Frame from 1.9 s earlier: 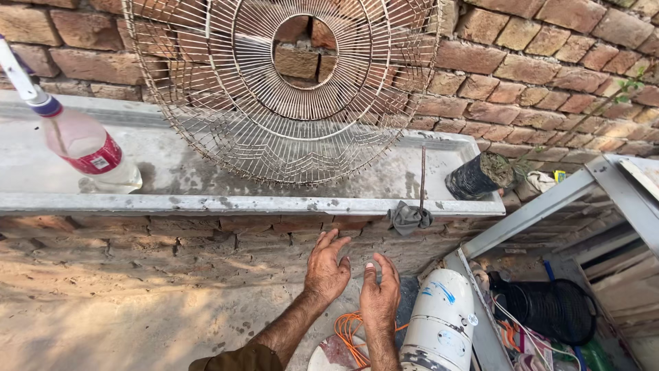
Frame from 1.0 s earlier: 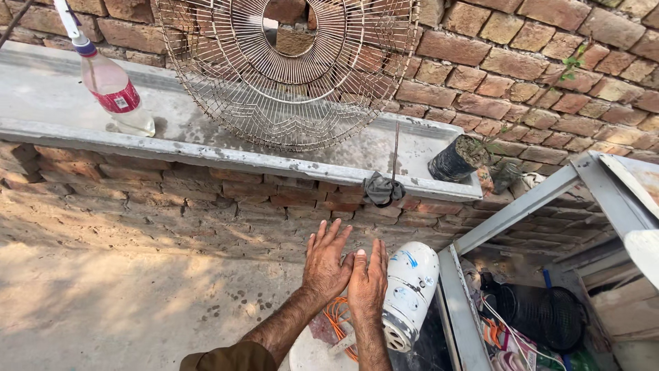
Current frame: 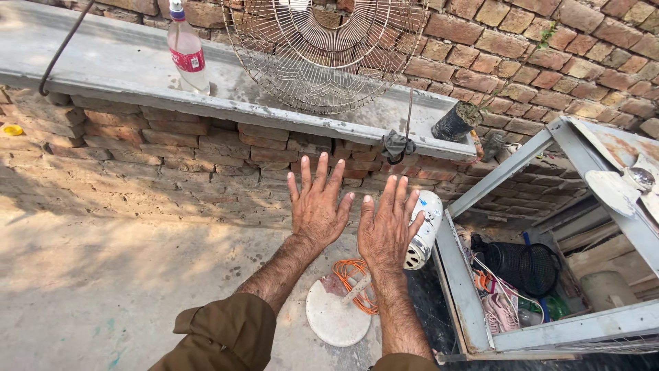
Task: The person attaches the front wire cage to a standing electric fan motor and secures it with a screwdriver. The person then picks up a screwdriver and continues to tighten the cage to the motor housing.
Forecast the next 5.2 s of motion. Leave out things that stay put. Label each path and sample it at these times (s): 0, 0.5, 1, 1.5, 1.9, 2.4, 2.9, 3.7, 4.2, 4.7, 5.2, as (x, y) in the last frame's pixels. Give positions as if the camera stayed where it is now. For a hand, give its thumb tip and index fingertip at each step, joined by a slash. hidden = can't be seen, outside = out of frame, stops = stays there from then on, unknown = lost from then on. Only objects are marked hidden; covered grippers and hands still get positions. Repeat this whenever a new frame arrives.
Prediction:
left hand: (350, 196)/(340, 162) (377, 236)/(364, 200) (359, 274)/(345, 235) (305, 364)/(289, 312) outside outside outside unknown
right hand: (368, 200)/(393, 179) (397, 241)/(425, 215) (383, 277)/(413, 245) outside/(371, 330) outside outside outside unknown

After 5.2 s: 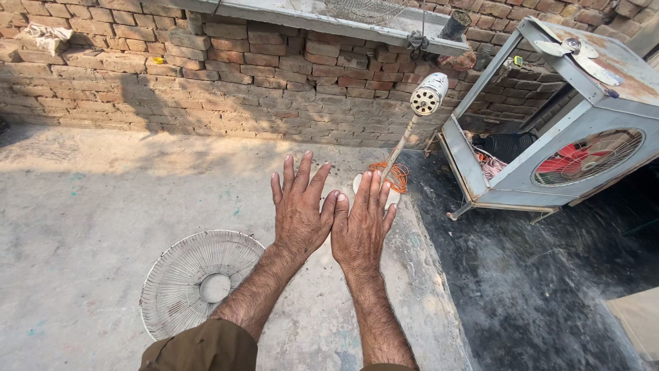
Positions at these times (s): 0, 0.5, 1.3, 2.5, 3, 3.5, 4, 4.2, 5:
round white wire fan cage: (214, 288) (214, 288) (214, 288) (214, 288) (214, 288) (214, 288) (214, 288) (214, 288) (219, 335)
left hand: (335, 193)/(326, 165) (298, 205)/(286, 175) (329, 270)/(314, 236) outside/(160, 359) outside/(184, 328) (229, 364)/(229, 329) outside/(238, 358) outside/(240, 366) outside
right hand: (343, 197)/(371, 175) (304, 209)/(332, 183) (337, 272)/(366, 239) outside/(232, 361) outside/(238, 333) (230, 351)/(251, 319) (242, 356)/(251, 332) (248, 361)/(256, 337) (249, 360)/(260, 336)

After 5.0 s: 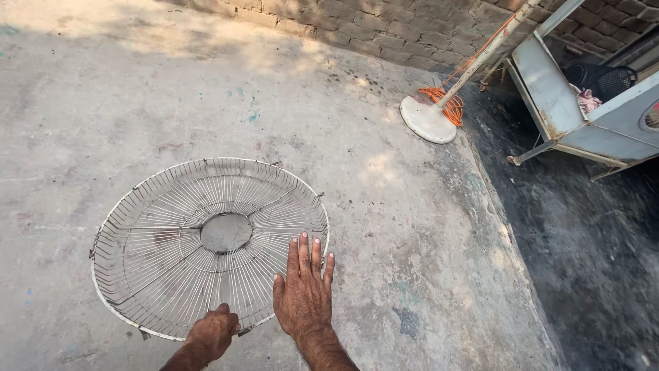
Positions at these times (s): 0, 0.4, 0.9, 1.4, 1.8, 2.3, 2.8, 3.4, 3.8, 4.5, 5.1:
round white wire fan cage: (222, 236) (222, 210) (466, 211) outside outside outside outside outside outside outside outside
left hand: (245, 322)/(238, 323) (290, 224)/(272, 226) (425, 144)/(433, 159) outside outside outside outside outside outside outside outside
right hand: (280, 274)/(299, 240) (313, 235)/(342, 196) (401, 209)/(483, 153) outside outside outside outside outside outside outside outside

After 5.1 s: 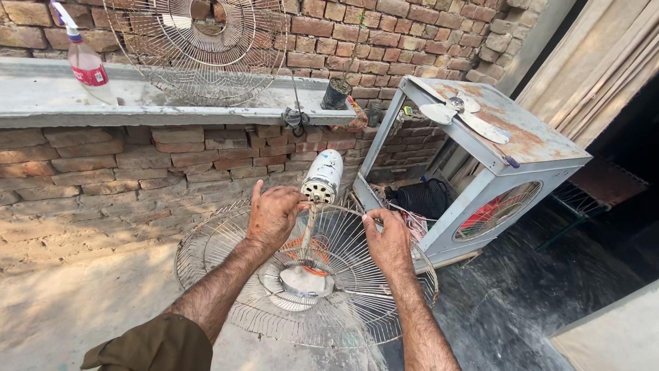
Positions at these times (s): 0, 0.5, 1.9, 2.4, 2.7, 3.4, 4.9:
round white wire fan cage: (307, 278) (291, 228) (315, 169) (313, 168) stops
left hand: (308, 204)/(306, 201) (302, 168)/(303, 168) (318, 136)/(317, 135) (325, 134)/(325, 131) (322, 136)/(323, 133) (304, 134)/(316, 112) (327, 139)/(322, 135)
right hand: (366, 217)/(369, 217) (346, 184)/(355, 187) (351, 151)/(355, 152) (356, 150)/(360, 149) (356, 151)/(360, 150) (347, 160)/(359, 147) (340, 141)/(344, 135)

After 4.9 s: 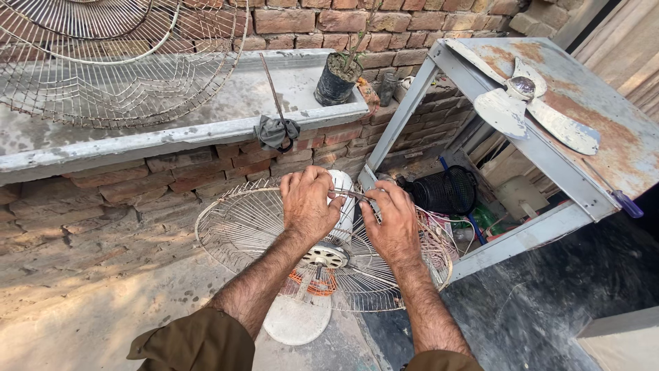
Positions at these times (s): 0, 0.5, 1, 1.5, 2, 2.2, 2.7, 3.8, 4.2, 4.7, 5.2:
left hand: (340, 200)/(330, 195) (344, 197)/(331, 187) (347, 190)/(331, 186) (346, 204)/(355, 192) (270, 185)/(264, 173) (281, 182)/(281, 177) (309, 184)/(307, 176) (281, 183)/(286, 181) (288, 185)/(293, 184) (298, 189)/(289, 187) (295, 198)/(284, 173)
right hand: (364, 207)/(370, 194) (361, 183)/(364, 181) (354, 191)/(358, 186) (367, 201)/(376, 193) (375, 202)/(382, 196) (387, 209)/(396, 204) (410, 223)/(424, 210) (357, 204)/(362, 184) (366, 208)/(369, 193) (357, 215)/(367, 194) (358, 225)/(366, 200)

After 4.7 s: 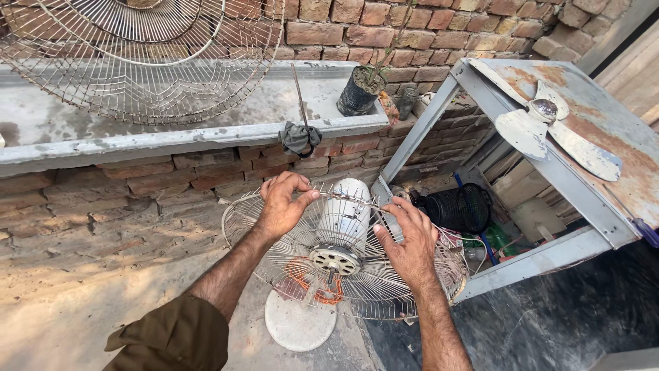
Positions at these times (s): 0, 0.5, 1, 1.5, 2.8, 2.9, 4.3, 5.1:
left hand: (317, 200)/(308, 197) (313, 209)/(304, 184) (298, 212)/(285, 213) (306, 209)/(297, 207) (339, 210)/(326, 203) (336, 208)/(324, 201) (310, 256)/(299, 246) (327, 251)/(304, 257)
right hand: (373, 231)/(384, 210) (374, 240)/(383, 217) (408, 238)/(417, 234) (416, 241)/(418, 242) (440, 252)/(437, 261) (436, 248)/(436, 256) (372, 283)/(392, 271) (352, 270)/(370, 284)

